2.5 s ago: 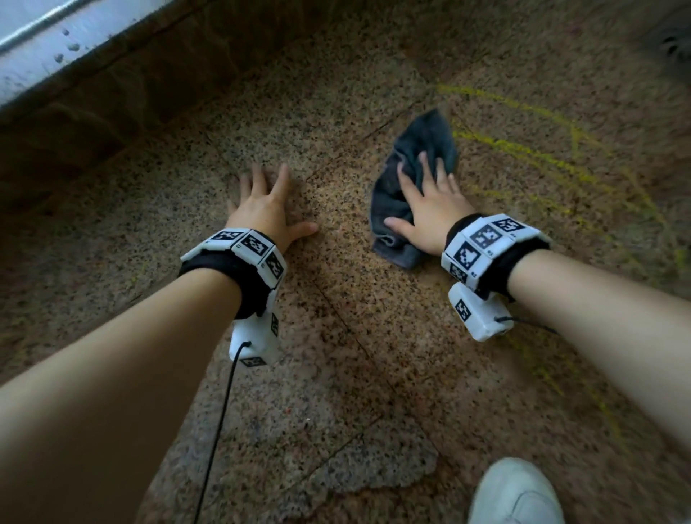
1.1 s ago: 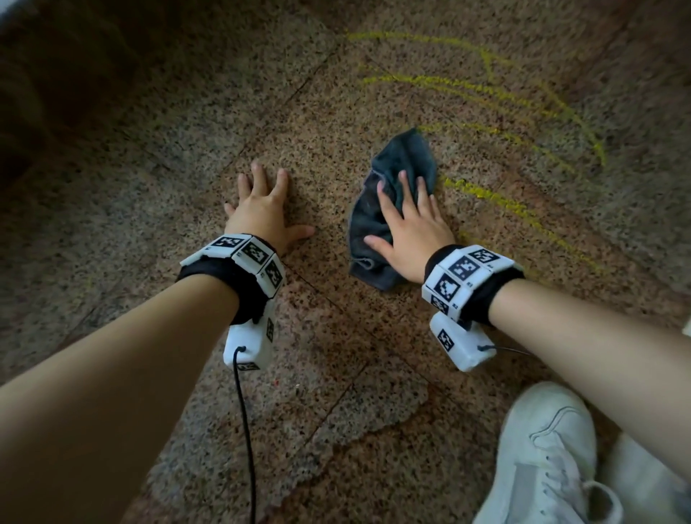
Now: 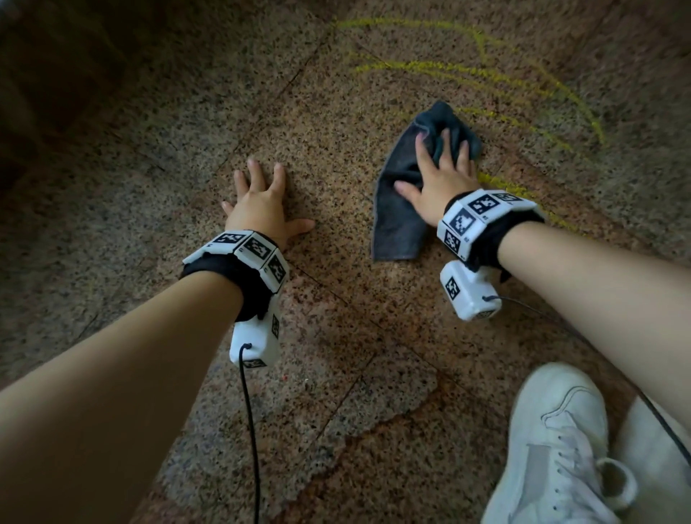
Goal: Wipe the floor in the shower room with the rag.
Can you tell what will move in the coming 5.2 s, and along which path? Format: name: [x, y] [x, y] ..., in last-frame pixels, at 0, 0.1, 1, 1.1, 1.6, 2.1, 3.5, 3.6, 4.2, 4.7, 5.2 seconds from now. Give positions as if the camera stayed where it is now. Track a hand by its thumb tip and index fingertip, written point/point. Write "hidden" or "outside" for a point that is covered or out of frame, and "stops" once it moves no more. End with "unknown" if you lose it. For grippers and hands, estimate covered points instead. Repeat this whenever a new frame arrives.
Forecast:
dark gray-blue rag: [416, 178] [416, 179] [414, 200] [418, 203] [428, 223] [430, 198] [433, 215] [432, 203] [438, 227] [458, 200] [450, 222]
right hand: [395, 183]/[420, 136] [395, 184]/[420, 139] [383, 213]/[408, 159] [394, 210]/[422, 156] [395, 246]/[429, 198] [406, 199]/[443, 155] [409, 221]/[442, 178] [411, 202]/[444, 160] [413, 244]/[442, 199] [440, 202]/[471, 161] [420, 234]/[450, 190]

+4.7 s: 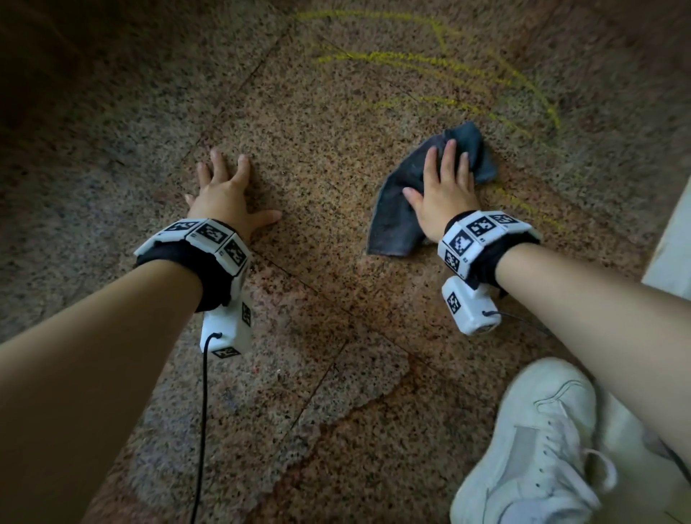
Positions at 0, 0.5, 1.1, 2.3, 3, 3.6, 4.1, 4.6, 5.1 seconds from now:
dark gray-blue rag: [423, 187] [417, 208] [404, 145] [390, 100] [382, 104] [377, 115] [369, 104] [361, 93] [371, 114]
left hand: [278, 213]/[243, 155] [278, 213]/[242, 154] [280, 187]/[239, 131] [281, 116]/[238, 67] stops
right hand: [405, 189]/[435, 148] [388, 222]/[416, 177] [382, 145]/[408, 101] [359, 102]/[379, 57] [348, 105]/[363, 57] [340, 126]/[356, 79] [332, 112]/[347, 67] [322, 94]/[335, 45] [339, 136]/[348, 88]

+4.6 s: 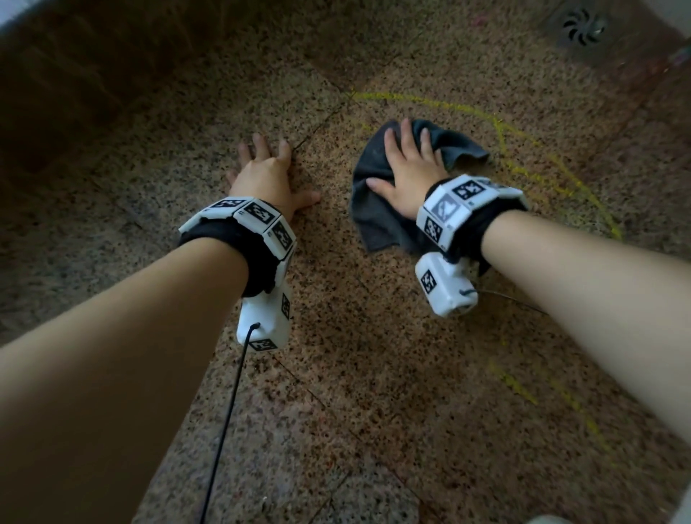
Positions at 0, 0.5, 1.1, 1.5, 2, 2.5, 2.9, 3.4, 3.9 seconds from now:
dark gray-blue rag: [408, 182] [416, 207] [409, 174] [401, 198] [388, 176] [381, 169] [413, 168] [403, 154] [436, 160]
right hand: [366, 179]/[388, 129] [377, 226]/[394, 175] [374, 176]/[395, 129] [360, 205]/[377, 155] [354, 188]/[366, 140] [345, 168]/[357, 122] [395, 159]/[409, 117] [354, 165]/[360, 123] [411, 154]/[426, 115]

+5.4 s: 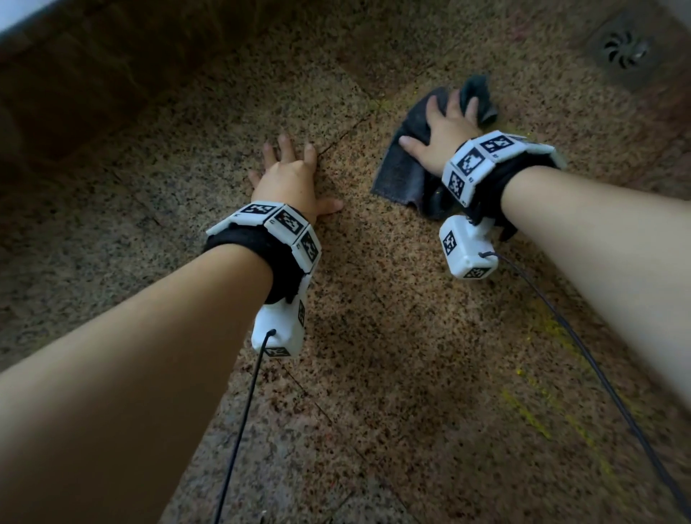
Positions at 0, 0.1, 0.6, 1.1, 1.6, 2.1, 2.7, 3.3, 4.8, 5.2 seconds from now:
dark gray-blue rag: [430, 149] [415, 145] [416, 147] [434, 150] [378, 129] [373, 131] [432, 148] [380, 132] [433, 155] [438, 219]
right hand: [399, 140]/[432, 98] [378, 146]/[399, 100] [403, 135]/[403, 98] [418, 134]/[421, 100] [357, 148]/[363, 93] [358, 136]/[364, 101] [438, 129]/[447, 92] [384, 129]/[369, 86] [434, 137]/[444, 101] [433, 219]/[439, 176]

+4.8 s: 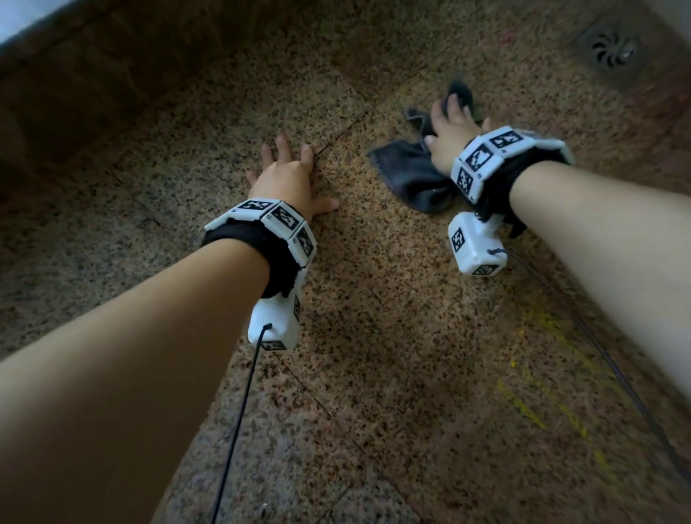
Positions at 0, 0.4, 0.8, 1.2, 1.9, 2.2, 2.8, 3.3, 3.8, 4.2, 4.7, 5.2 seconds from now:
dark gray-blue rag: [426, 154] [432, 216] [430, 223] [434, 191] [438, 221] [440, 203] [433, 179] [414, 161] [454, 160] [439, 161] [493, 168] [494, 181]
left hand: [334, 201]/[305, 142] [334, 198]/[303, 144] [372, 210]/[348, 155] stops
right hand: [428, 137]/[437, 102] [427, 216]/[433, 174] [427, 243]/[435, 192] [434, 183]/[447, 142] [430, 232]/[446, 184] [434, 191]/[455, 151] [444, 120]/[446, 94] [395, 170]/[389, 130] [446, 152]/[446, 121] [425, 164]/[425, 123] [488, 149]/[501, 122] [486, 169]/[499, 136]

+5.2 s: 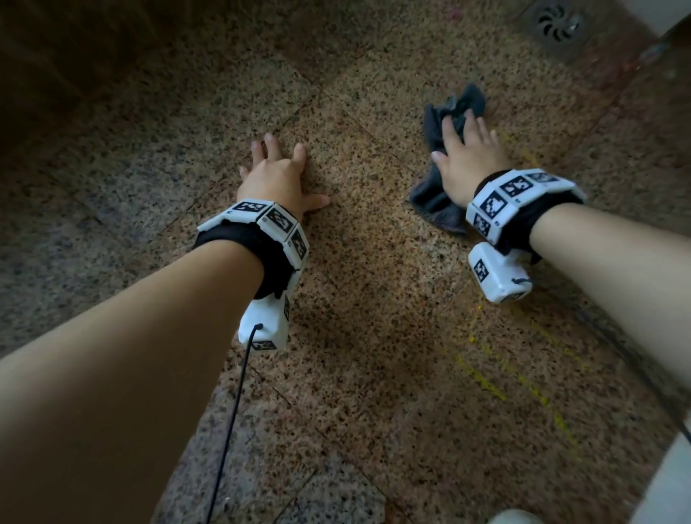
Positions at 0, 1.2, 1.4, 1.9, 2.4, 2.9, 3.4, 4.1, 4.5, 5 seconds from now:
dark gray-blue rag: [447, 160] [462, 211] [457, 225] [477, 177] [460, 208] [473, 186] [459, 219] [480, 207] [498, 185] [486, 220]
left hand: [325, 198]/[298, 141] [385, 205]/[362, 146] stops
right hand: [437, 148]/[449, 114] [453, 206]/[467, 169] [449, 215]/[466, 177] [463, 165]/[483, 130] [445, 210]/[464, 167] [458, 178]/[481, 143] [449, 202]/[472, 165] [463, 208]/[493, 171] [486, 167]/[518, 135] [469, 222]/[499, 187]

